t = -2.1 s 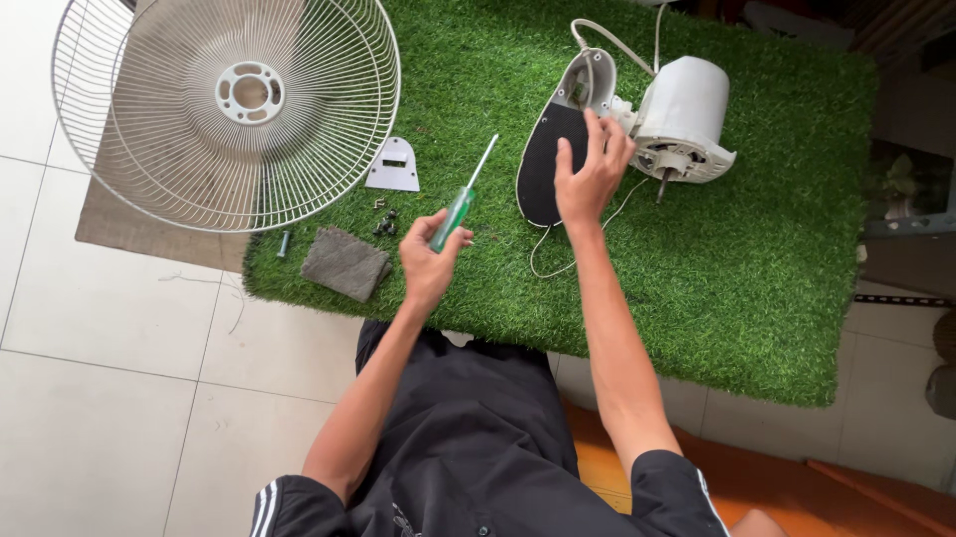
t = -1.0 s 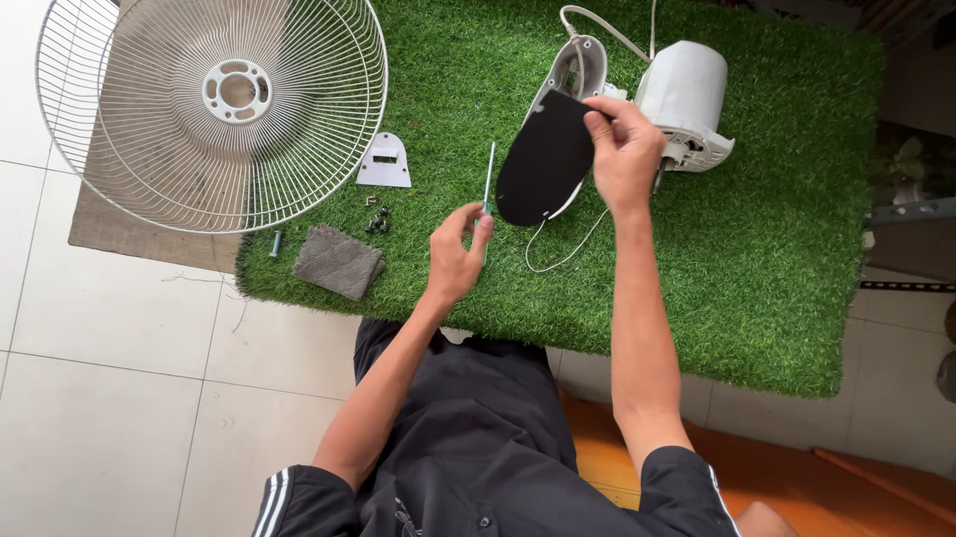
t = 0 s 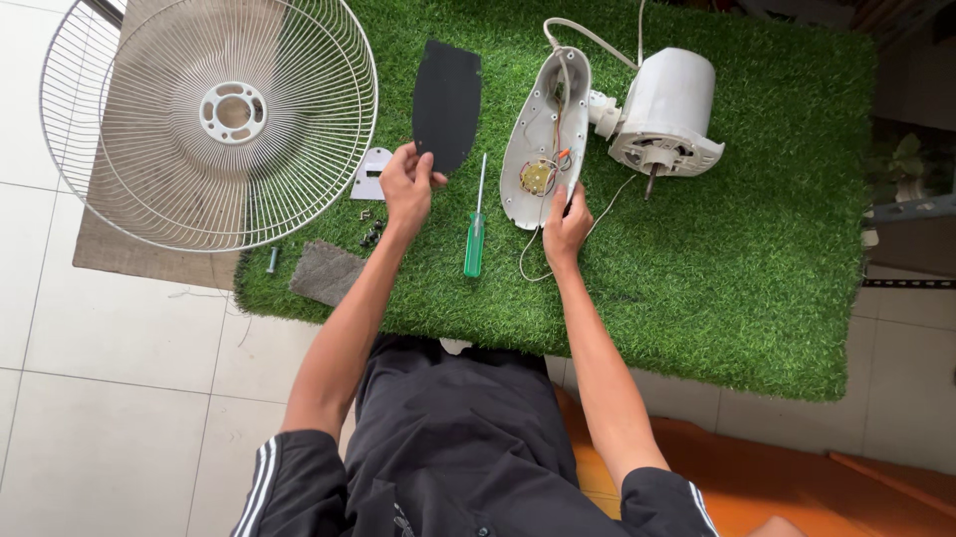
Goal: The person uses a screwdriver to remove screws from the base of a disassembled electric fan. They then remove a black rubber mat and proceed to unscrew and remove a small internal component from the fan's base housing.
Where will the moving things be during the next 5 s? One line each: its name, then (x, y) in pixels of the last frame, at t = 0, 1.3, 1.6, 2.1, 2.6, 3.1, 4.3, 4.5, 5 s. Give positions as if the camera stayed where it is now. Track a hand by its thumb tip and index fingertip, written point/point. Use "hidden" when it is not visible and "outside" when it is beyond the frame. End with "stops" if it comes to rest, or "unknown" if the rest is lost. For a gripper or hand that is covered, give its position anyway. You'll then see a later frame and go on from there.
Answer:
white fan base housing: (545, 139) (577, 135) (581, 130) (580, 128) (578, 130) (590, 124) (584, 124) (579, 124) (546, 119)
left hand: (428, 154)/(429, 145) (535, 168)/(543, 157) (532, 170)/(538, 158) (526, 171)/(531, 163) (528, 165)/(535, 156) (523, 168)/(532, 160) (548, 179)/(543, 158) (540, 194)/(541, 156) (516, 197)/(510, 146)
right hand: (562, 188)/(563, 179) (563, 187)/(565, 176) (564, 186)/(563, 178) (563, 185)/(563, 178) (562, 186)/(563, 178) (562, 186)/(562, 180) (562, 189)/(565, 182) (555, 189)/(559, 177) (516, 201)/(545, 163)

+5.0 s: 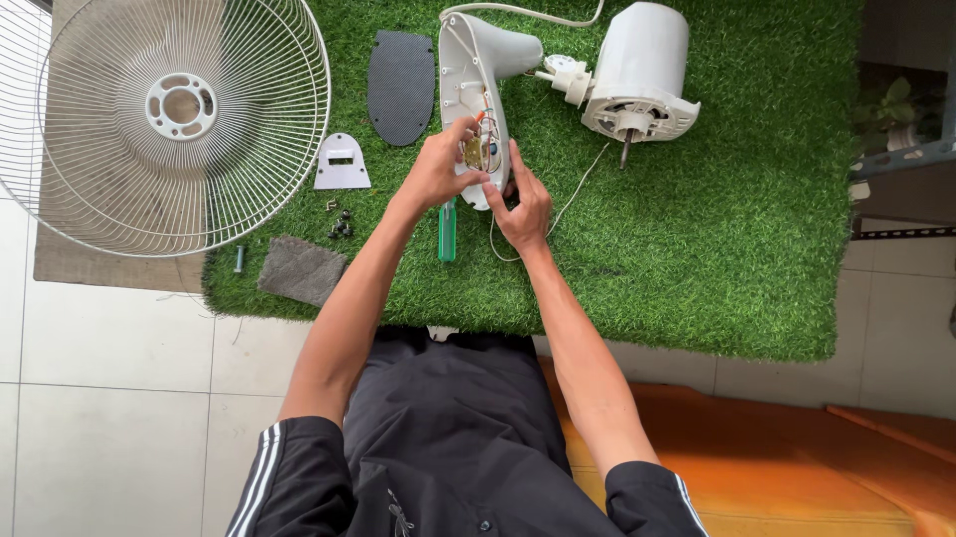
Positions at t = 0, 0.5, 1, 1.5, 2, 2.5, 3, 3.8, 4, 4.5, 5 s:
white fan base housing: (474, 104) (467, 101) (469, 105) (466, 107) (466, 104) (471, 105) (463, 109) (468, 111) (469, 113) (474, 124) (527, 126)
left hand: (485, 179)/(474, 125) (476, 144)/(466, 123) (496, 126)/(458, 90) (496, 130)/(469, 104) (486, 131)/(478, 122) (468, 145)/(463, 107) (449, 143)/(449, 112) (455, 149)/(456, 114) (454, 155)/(456, 121) (512, 173)/(464, 142) (560, 196)/(511, 145)
right hand: (484, 183)/(512, 140) (510, 173)/(494, 163) (503, 222)/(494, 203) (514, 238)/(506, 218) (499, 217)/(497, 205) (487, 226)/(483, 210) (485, 245)/(478, 229) (508, 173)/(518, 156) (501, 165)/(503, 147) (528, 156)/(509, 163) (549, 167)/(530, 158)

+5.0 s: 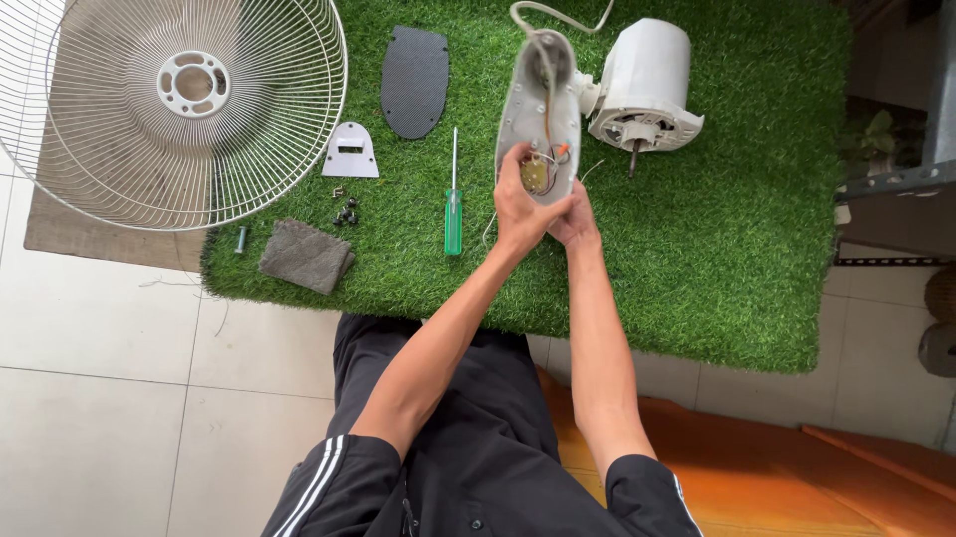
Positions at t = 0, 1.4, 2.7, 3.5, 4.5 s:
white fan base housing: (541, 127) (491, 132) (541, 120) (499, 129) (503, 123)
left hand: (571, 196)/(526, 143) (509, 197)/(492, 144) (569, 205)/(538, 138) (513, 164)/(512, 145) (516, 157)/(516, 140)
right hand: (558, 169)/(539, 160) (529, 164)/(510, 183) (571, 160)/(544, 148) (549, 216)/(518, 208) (541, 254)/(530, 241)

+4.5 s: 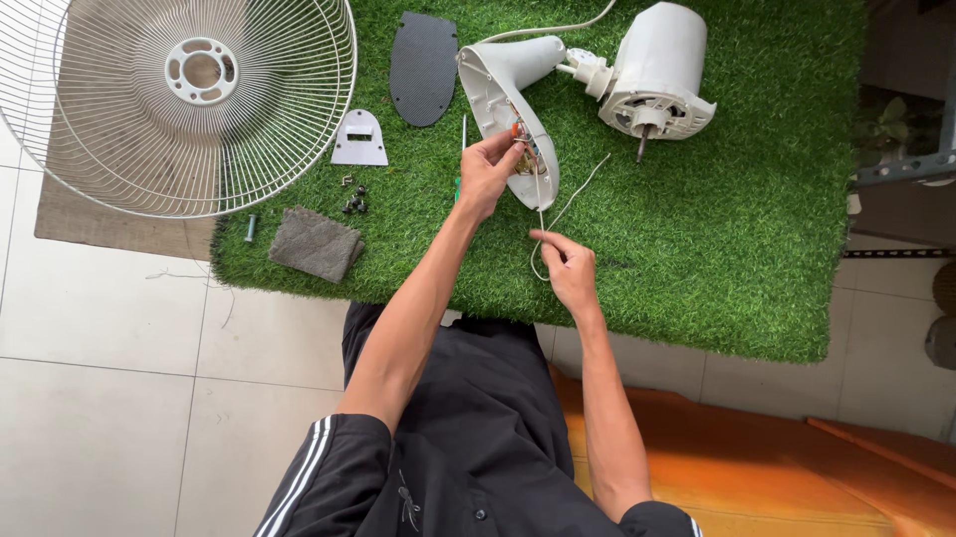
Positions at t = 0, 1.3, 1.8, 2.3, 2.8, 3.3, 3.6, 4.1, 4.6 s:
left hand: (521, 148)/(521, 131) (539, 150)/(524, 140) (538, 148)/(519, 138) (541, 154)/(538, 139) (545, 159)/(540, 147) (546, 155)/(539, 155) (545, 150)/(541, 147) (542, 145)/(538, 141) (553, 160)/(503, 119)
right hand: (546, 245)/(535, 232) (534, 233)/(531, 219) (534, 230)/(528, 218) (542, 207)/(575, 190) (558, 187)/(558, 169) (555, 187)/(558, 171) (556, 190)/(556, 172) (544, 189)/(548, 177) (552, 234)/(548, 217)

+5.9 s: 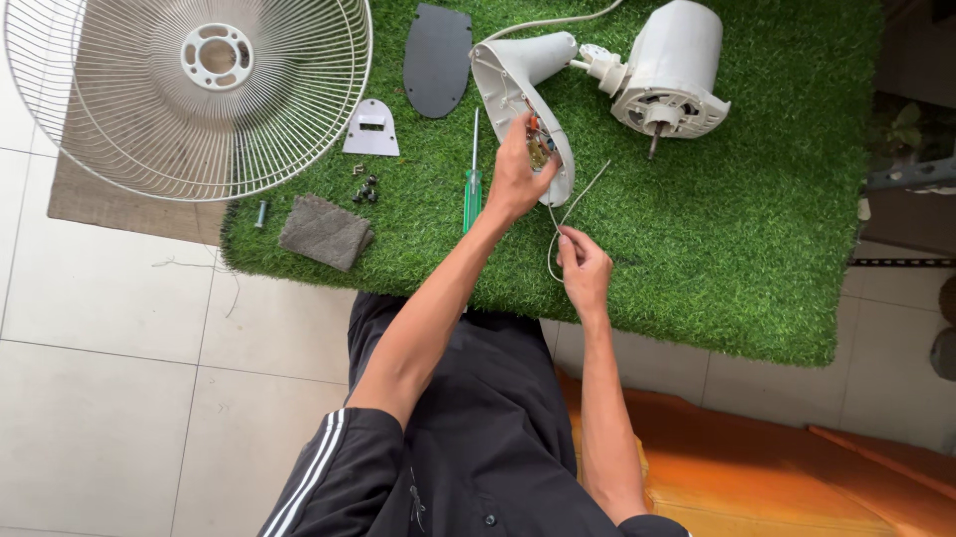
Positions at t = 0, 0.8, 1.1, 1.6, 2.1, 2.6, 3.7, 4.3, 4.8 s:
green-handled screwdriver: (474, 175) (474, 175) (474, 175) (474, 175) (474, 175) (474, 175) (474, 175) (474, 166) (515, 198)
white fan base housing: (523, 109) (525, 115) (522, 116) (518, 115) (516, 118) (525, 114) (550, 109) stops
left hand: (557, 159)/(534, 115) (523, 132)/(532, 117) (516, 141)/(527, 115) (554, 161)/(520, 108) (544, 149)/(517, 105) (520, 165)/(513, 136) (505, 177)/(493, 148) (452, 217)/(448, 192) (482, 245)/(480, 212)
right hand: (563, 239)/(561, 229) (560, 256)/(556, 242) (561, 251)/(562, 235) (558, 231)/(561, 214) (565, 197)/(580, 177) (567, 172)/(579, 150) (564, 182)/(568, 165) (568, 175)/(564, 168) (565, 175)/(559, 172)

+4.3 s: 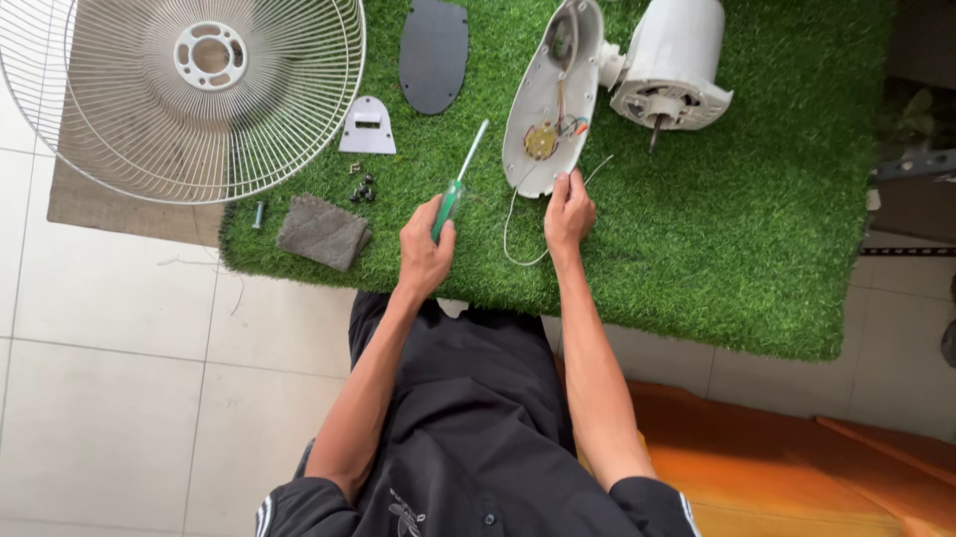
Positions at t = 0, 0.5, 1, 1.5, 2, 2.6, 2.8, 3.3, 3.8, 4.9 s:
green-handled screwdriver: (457, 182) (497, 218) (497, 216) (504, 208) (524, 196) (544, 200) (532, 192) (539, 187) (541, 195) (537, 185)
left hand: (446, 220)/(442, 195) (477, 248)/(474, 215) (476, 249)/(473, 215) (480, 244)/(485, 209) (508, 220)/(512, 202) (522, 219)/(515, 211) (503, 196)/(489, 195) (515, 224)/(518, 194) (521, 216)/(512, 205) (512, 219)/(510, 199)
right hand: (565, 174)/(561, 167) (562, 174)/(556, 171) (559, 175)/(559, 164) (557, 176)/(559, 164) (557, 160)/(549, 176) (558, 154)/(556, 149) stops

